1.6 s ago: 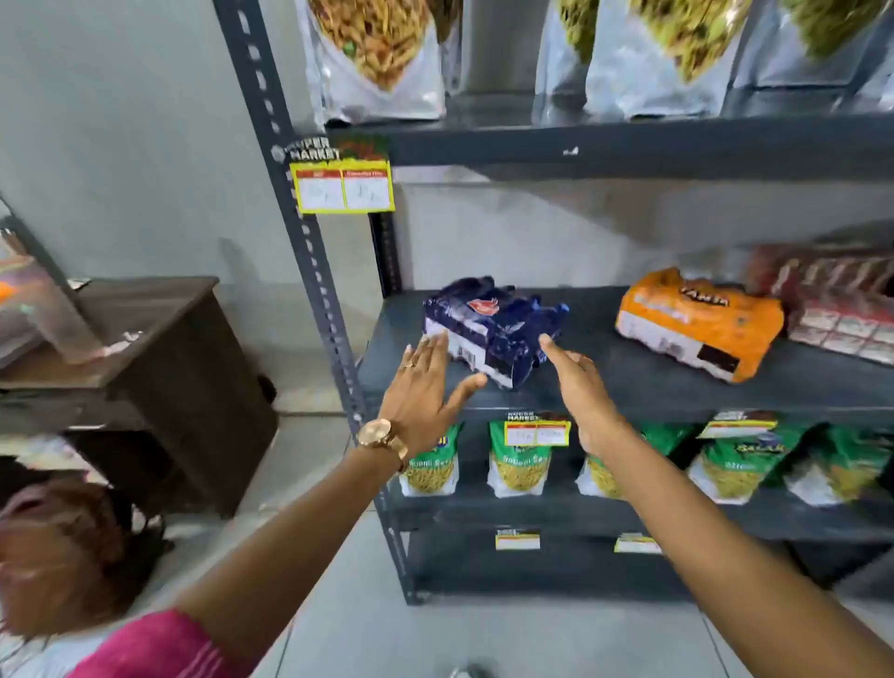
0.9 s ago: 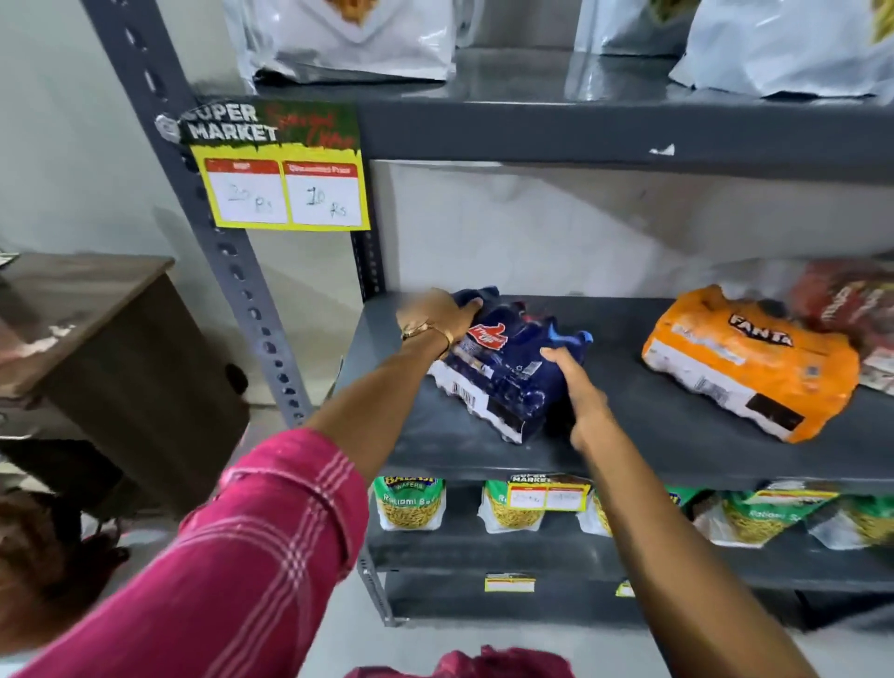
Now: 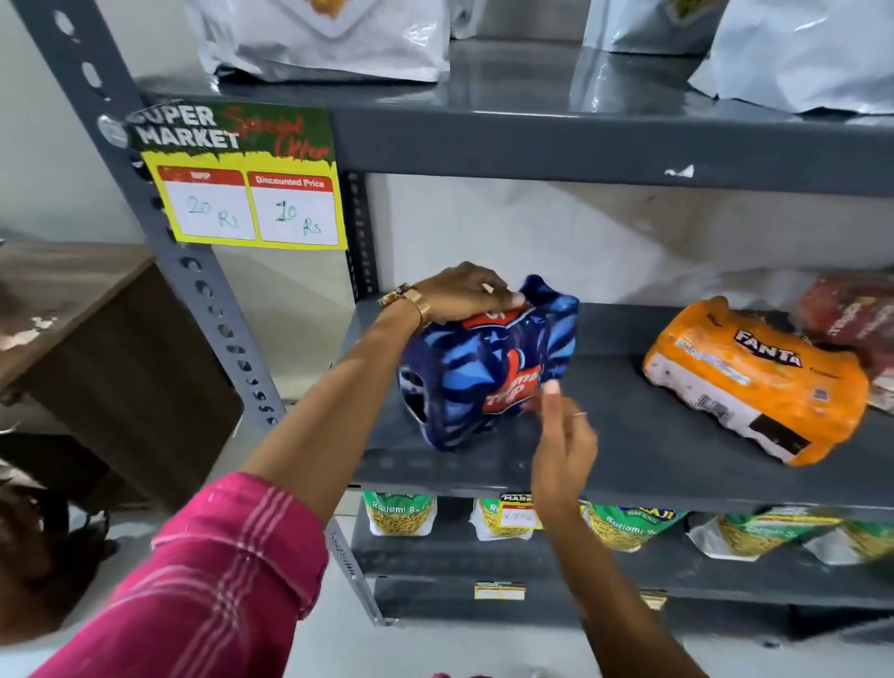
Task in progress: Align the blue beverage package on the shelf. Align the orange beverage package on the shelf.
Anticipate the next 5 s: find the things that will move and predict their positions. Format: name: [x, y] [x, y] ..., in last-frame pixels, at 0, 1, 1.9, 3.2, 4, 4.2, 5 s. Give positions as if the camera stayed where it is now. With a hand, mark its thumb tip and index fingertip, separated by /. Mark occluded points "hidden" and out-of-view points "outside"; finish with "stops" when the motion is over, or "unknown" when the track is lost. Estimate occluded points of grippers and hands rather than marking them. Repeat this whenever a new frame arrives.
blue Thums Up bottle pack: [486, 363] [454, 411] [426, 407] stops
orange Fanta bottle pack: [756, 379] [756, 379] [756, 379] [779, 380] [737, 421] [732, 420] [753, 418]
left hand: [524, 296]/[499, 304] [404, 477]/[366, 433] [736, 449]/[708, 393] [819, 377]/[727, 354] [752, 502]/[693, 450] [738, 500]/[691, 457] [808, 502]/[681, 446]
right hand: [553, 385]/[536, 398] [503, 499]/[536, 440] [886, 393]/[859, 425] [844, 385]/[830, 358] [833, 498]/[834, 460] [818, 507]/[828, 466] [846, 510]/[841, 466]

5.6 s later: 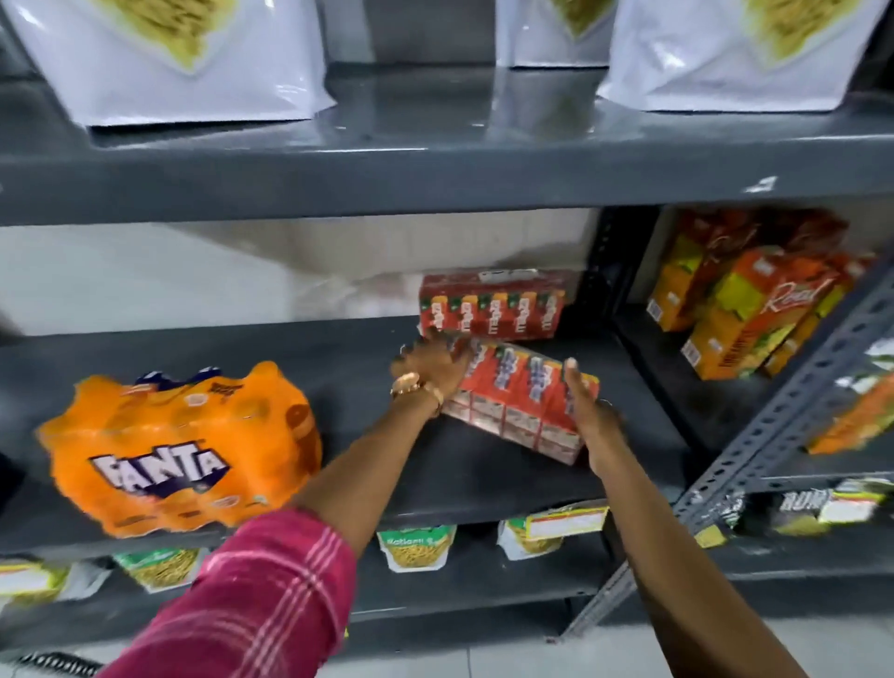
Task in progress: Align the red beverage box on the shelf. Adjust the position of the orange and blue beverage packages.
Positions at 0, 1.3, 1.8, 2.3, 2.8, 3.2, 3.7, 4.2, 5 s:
red Maaza carton pack: [511, 394] [503, 408] [498, 417] [498, 457] [528, 454] [515, 455] [528, 452] [590, 443] [590, 443]
left hand: [474, 342]/[445, 338] [520, 422]/[563, 353] [479, 467]/[421, 419] [460, 514]/[405, 458] [489, 507]/[430, 442] [470, 515]/[442, 492] [462, 516]/[431, 480] [174, 533]/[59, 475] [135, 534]/[125, 508]
right hand: [575, 358]/[573, 410] [541, 431]/[603, 378] [568, 457]/[582, 438] [589, 502]/[596, 463] [607, 506]/[622, 472] [602, 506]/[617, 476] [594, 507]/[616, 464] [268, 540]/[350, 452] [262, 514]/[314, 487]

